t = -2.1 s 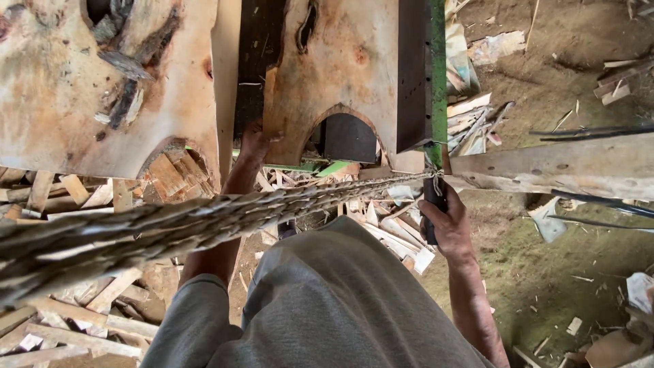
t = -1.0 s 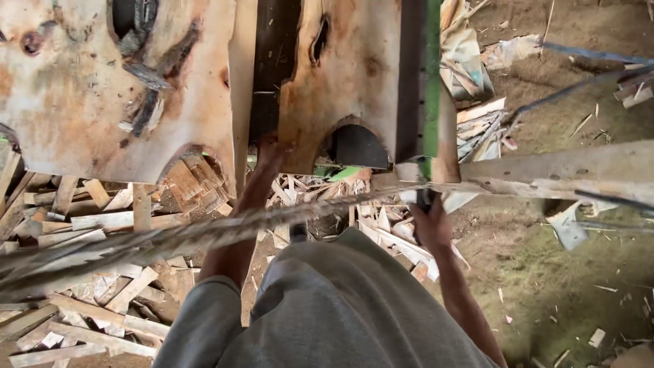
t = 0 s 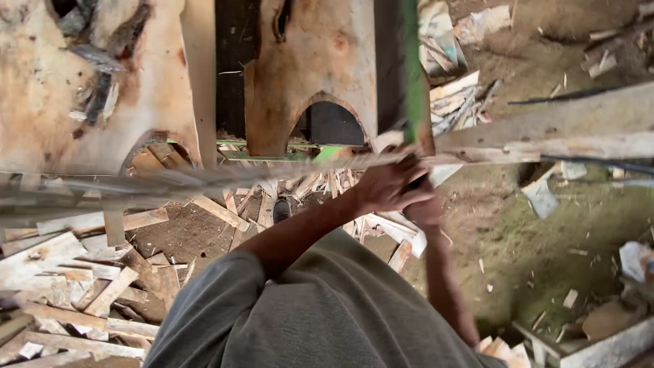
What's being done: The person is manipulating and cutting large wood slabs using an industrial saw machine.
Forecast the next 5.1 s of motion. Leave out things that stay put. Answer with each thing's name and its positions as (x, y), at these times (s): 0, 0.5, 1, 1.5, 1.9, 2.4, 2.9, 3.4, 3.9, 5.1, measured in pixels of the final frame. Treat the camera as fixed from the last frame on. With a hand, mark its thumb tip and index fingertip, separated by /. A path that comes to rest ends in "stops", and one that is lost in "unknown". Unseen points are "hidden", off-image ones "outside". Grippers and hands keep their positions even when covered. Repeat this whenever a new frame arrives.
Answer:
green cutter lever with black handle: (414, 107) (425, 103) (434, 113) (425, 105) stops
wood sheet with arched notch and slit: (315, 56) (326, 61) (316, 76) (318, 86) (295, 84) (289, 90) (276, 83) (279, 63) (289, 56) (344, 26)
pale tapered wood offcut: (426, 112) (426, 112) (426, 112) (406, 129) (382, 142) (387, 142) (450, 153) (460, 82) (57, 40) (57, 40)
left hand: (433, 198)/(429, 167) (313, 139)/(307, 121) (258, 133)/(231, 124) (334, 111)/(316, 93) (354, 79)/(332, 58) (354, 84)/(335, 66) (355, 78)/(334, 57) (353, 138)/(330, 111) (355, 132)/(324, 108) (277, 44)/(278, 32)
right hand: (406, 179)/(410, 162) (404, 171)/(416, 165) (428, 146)/(418, 144) (413, 145)/(402, 138) (403, 169)/(393, 162) (386, 167)/(398, 149) (403, 217)/(407, 212) (476, 149)/(475, 157) outside (414, 178)/(405, 168)

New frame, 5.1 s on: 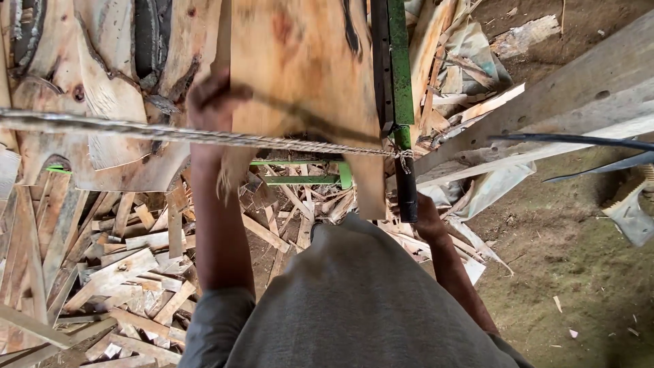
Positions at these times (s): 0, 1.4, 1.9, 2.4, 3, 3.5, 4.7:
green cutter lever with black handle: (402, 107) (413, 97) (404, 97) (408, 108) (398, 117) (462, 81) (406, 110)
wood sheet with arched notch and slit: (301, 72) (308, 93) (315, 80) (310, 73) (299, 80) (299, 80) (321, 82)
left hand: (245, 92)/(245, 82) (290, 136)/(276, 114) (298, 108)/(289, 87) (296, 103)/(291, 82) (353, 159)/(356, 143) (489, 178)/(489, 160) (301, 118)/(290, 110)
right hand: (402, 205)/(395, 195) (396, 177)/(400, 170) (405, 184)/(401, 156) (387, 177)/(395, 179) (380, 186)/(393, 179) (396, 196)/(403, 175) (382, 179)/(400, 175)

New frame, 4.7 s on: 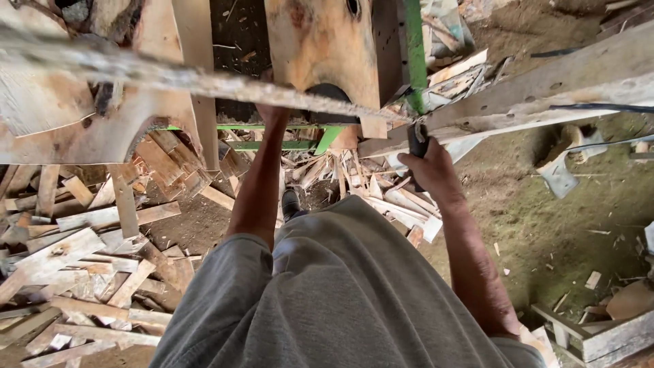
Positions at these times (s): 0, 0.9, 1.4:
green cutter lever with black handle: (416, 77) (460, 64) (420, 97)
wood sheet with arched notch and slit: (325, 46) (336, 50) (337, 54)
left hand: (292, 88)/(276, 79) (297, 92)/(280, 83) (308, 97)/(287, 78)
right hand: (401, 156)/(416, 150) (439, 149)/(454, 136) (407, 164)/(420, 159)

